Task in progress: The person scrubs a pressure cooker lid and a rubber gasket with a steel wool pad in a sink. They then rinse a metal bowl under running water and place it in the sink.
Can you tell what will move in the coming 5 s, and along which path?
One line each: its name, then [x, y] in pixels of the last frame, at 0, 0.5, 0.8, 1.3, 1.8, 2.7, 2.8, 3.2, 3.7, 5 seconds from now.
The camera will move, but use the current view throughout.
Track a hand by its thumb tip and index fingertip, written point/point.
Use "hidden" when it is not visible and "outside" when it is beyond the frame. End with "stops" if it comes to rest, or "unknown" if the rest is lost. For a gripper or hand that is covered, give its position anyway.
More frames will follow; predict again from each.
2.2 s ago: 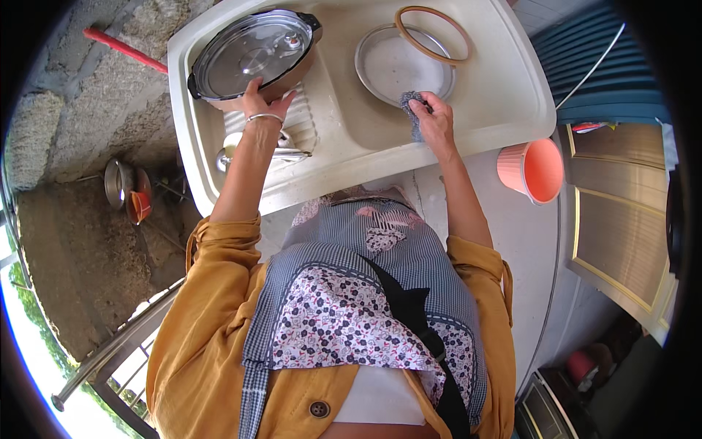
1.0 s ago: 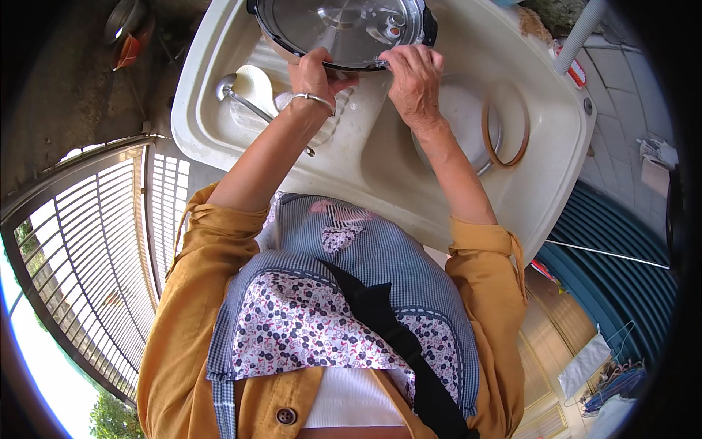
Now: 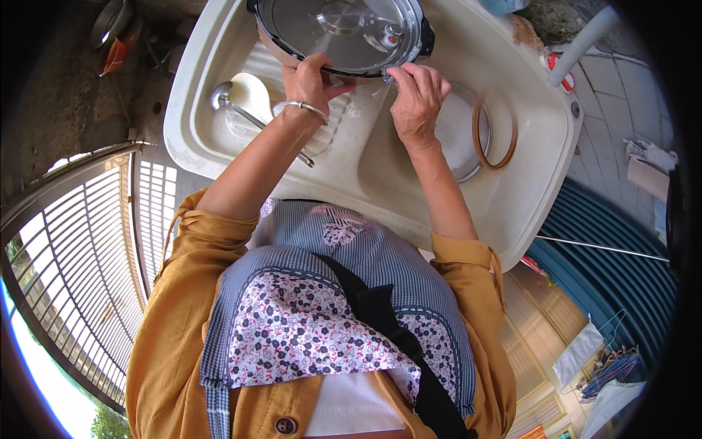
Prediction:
steel pressure cooker lid with black rim: [340, 21] [343, 23] [345, 22] [342, 23] [344, 30] [397, 85] [391, 87] [408, 95] [414, 100] [357, 23]
grey steel wool pad: [389, 76] [460, 70] [443, 111] [445, 91] [445, 119] [385, 52] [435, 60] [423, 29] [435, 30] [473, 148]
left hand: [327, 60]/[332, 61] [327, 62]/[324, 61] [329, 65]/[330, 74] [325, 68]/[320, 64] [321, 78]/[320, 70] [339, 139]/[341, 102] [333, 143]/[336, 106] [340, 144]/[355, 119] [342, 144]/[356, 115] [289, 88]/[303, 60]
right hand: [405, 78]/[397, 69] [467, 58]/[469, 51] [441, 107]/[445, 102] [440, 94]/[438, 79] [441, 122]/[445, 105] [381, 57]/[370, 34] [420, 65]/[418, 45] [398, 33]/[407, 15] [400, 27]/[418, 19] [457, 148]/[459, 136]

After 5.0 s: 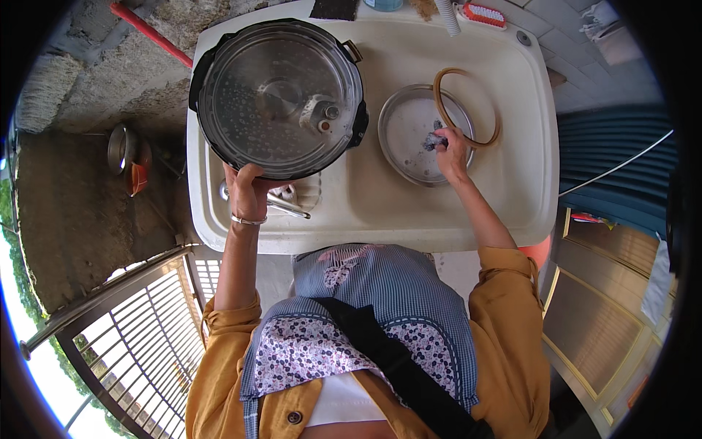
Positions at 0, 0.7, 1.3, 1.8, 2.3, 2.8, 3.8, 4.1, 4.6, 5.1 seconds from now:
steel pressure cooker lid with black rim: [279, 99] [248, 101] [253, 97] stops
grey steel wool pad: [435, 138] [423, 159] [421, 148] [424, 151] [424, 151] [424, 151] [429, 148] [403, 154] [411, 154] [411, 154]
tan rubber gasket ring: [467, 108] [467, 108] [467, 108] [469, 107] [439, 116] [401, 135] [408, 128] [409, 124] [405, 125] [412, 119]
left hand: [259, 168]/[263, 142] [234, 147]/[245, 132] [241, 147]/[253, 135] [239, 152]/[246, 147] [320, 161]/[322, 149] [359, 133]/[367, 124] [391, 118]/[383, 112] [399, 125]/[387, 115] [401, 154]/[405, 172] [411, 156]/[410, 165]
right hand: [442, 145]/[437, 134] [429, 161]/[425, 155] [427, 157]/[427, 147] [468, 124]/[472, 118] [480, 109]/[479, 119] [445, 120]/[439, 127] [418, 149]/[417, 139] [393, 159]/[391, 151] [402, 158]/[404, 155] [403, 156]/[403, 160]

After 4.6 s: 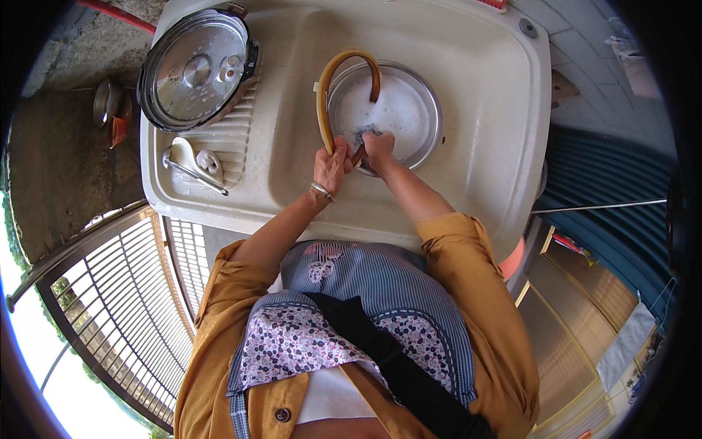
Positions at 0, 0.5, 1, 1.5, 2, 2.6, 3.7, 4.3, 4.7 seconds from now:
grey steel wool pad: [367, 135] [363, 137] [366, 133] [364, 128] [362, 133] [367, 131] [379, 122] [381, 127] [371, 126]
tan rubber gasket ring: [349, 105] [358, 99] [372, 104] [349, 99] [350, 101] [363, 103] [357, 105] [361, 108] [358, 98]
left hand: [341, 136]/[346, 156] [354, 140]/[353, 150] [358, 137]/[354, 142] [340, 123]/[342, 144] [346, 130]/[349, 144] [356, 137]/[356, 140] [350, 116]/[343, 120] [346, 125]/[344, 153] [347, 130]/[350, 142]
right hand: [362, 137]/[367, 134] [361, 136]/[362, 140] [356, 129]/[353, 134] [356, 124]/[363, 124] [358, 127]/[361, 132] [364, 129]/[363, 135] [378, 116]/[382, 122] [373, 124]/[378, 129] [367, 127]/[367, 132]

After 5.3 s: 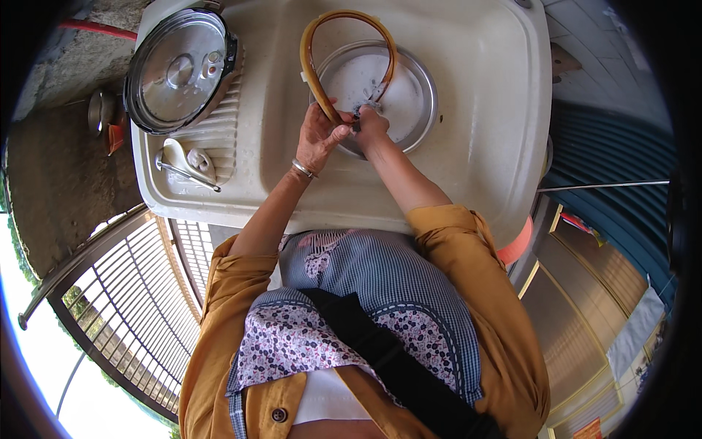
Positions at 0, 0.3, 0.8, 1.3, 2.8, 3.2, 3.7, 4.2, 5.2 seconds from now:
grey steel wool pad: [367, 108] [374, 109] [373, 112] [373, 107] [390, 56] [377, 72] [376, 83] [394, 69] [397, 78]
tan rubber gasket ring: [348, 70] [355, 90] [355, 83] [350, 90] [365, 103] [356, 105] [369, 96] [369, 109] [360, 112]
left hand: [341, 113]/[338, 108] [328, 105]/[333, 131] [340, 114]/[344, 131] [320, 90]/[330, 100] [363, 136]/[348, 132] [361, 117]/[351, 132] [374, 115]/[368, 132] [368, 143]/[364, 140] [374, 152]/[354, 143]
right hand: [363, 106]/[362, 110] [373, 104]/[374, 109] [370, 108]/[369, 115] [371, 103]/[373, 108] [377, 55]/[377, 54] [374, 60]/[366, 64] [375, 72]/[371, 72] [389, 66]/[387, 61] [396, 67]/[391, 64]

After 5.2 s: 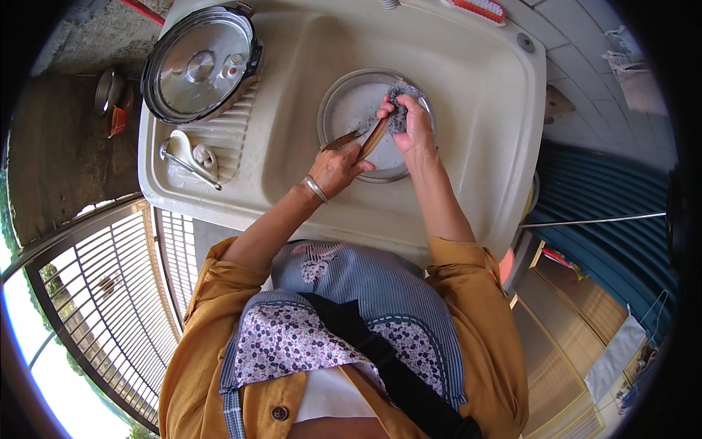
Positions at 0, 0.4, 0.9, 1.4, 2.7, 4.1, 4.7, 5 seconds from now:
grey steel wool pad: [400, 106] [377, 122] [384, 159] [373, 135] [217, 140] stops
tan rubber gasket ring: [363, 134] [349, 135] [343, 114] [324, 139] [360, 151] [374, 116] [269, 61] [273, 75]
left hand: [372, 172]/[353, 162] [383, 155]/[370, 150] [324, 110]/[328, 117] [290, 124]/[290, 129] [323, 143]/[317, 131] [336, 100]/[333, 102] [265, 71]/[259, 67] [248, 70]/[246, 69]
right hand: [401, 96]/[397, 92] [385, 110]/[372, 106] [375, 150]/[359, 148] [379, 139]/[379, 123] [398, 123]/[397, 113] [407, 106]/[413, 99] [365, 167]/[359, 158] [385, 157]/[384, 144]

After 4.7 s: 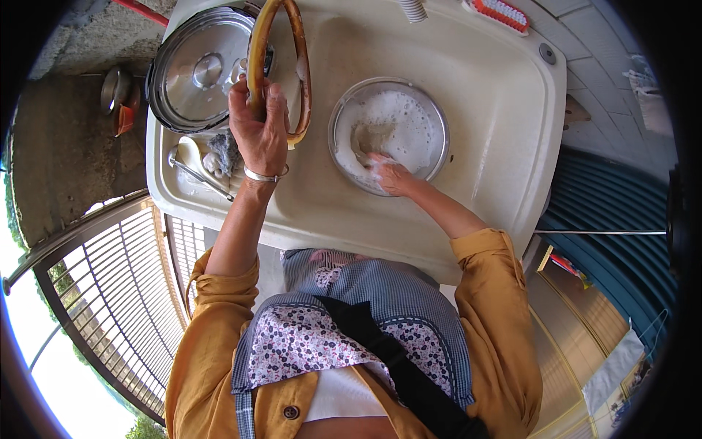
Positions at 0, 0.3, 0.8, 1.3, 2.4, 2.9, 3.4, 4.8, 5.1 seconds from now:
tan rubber gasket ring: [280, 68] [286, 82] [220, 59] [232, 63] stops
round metal bowl: [388, 136] [388, 136] [388, 136] [390, 139] [384, 118] [387, 117] [388, 123] [395, 114] [390, 119]
left hand: [276, 84]/[269, 80] [257, 81]/[256, 79] [164, 97]/[155, 101] [344, 145]/[328, 139] [334, 127]/[326, 128] [341, 128]/[332, 128] [341, 136]/[334, 136] [346, 108]/[337, 110] [347, 128]/[339, 134]
right hand: [379, 172]/[372, 163] [399, 163]/[398, 150] [396, 164]/[395, 149] [352, 182]/[352, 168] [376, 166]/[373, 160] [372, 165]/[367, 154] [361, 166]/[358, 158] [417, 156]/[415, 152] [366, 164]/[362, 146]

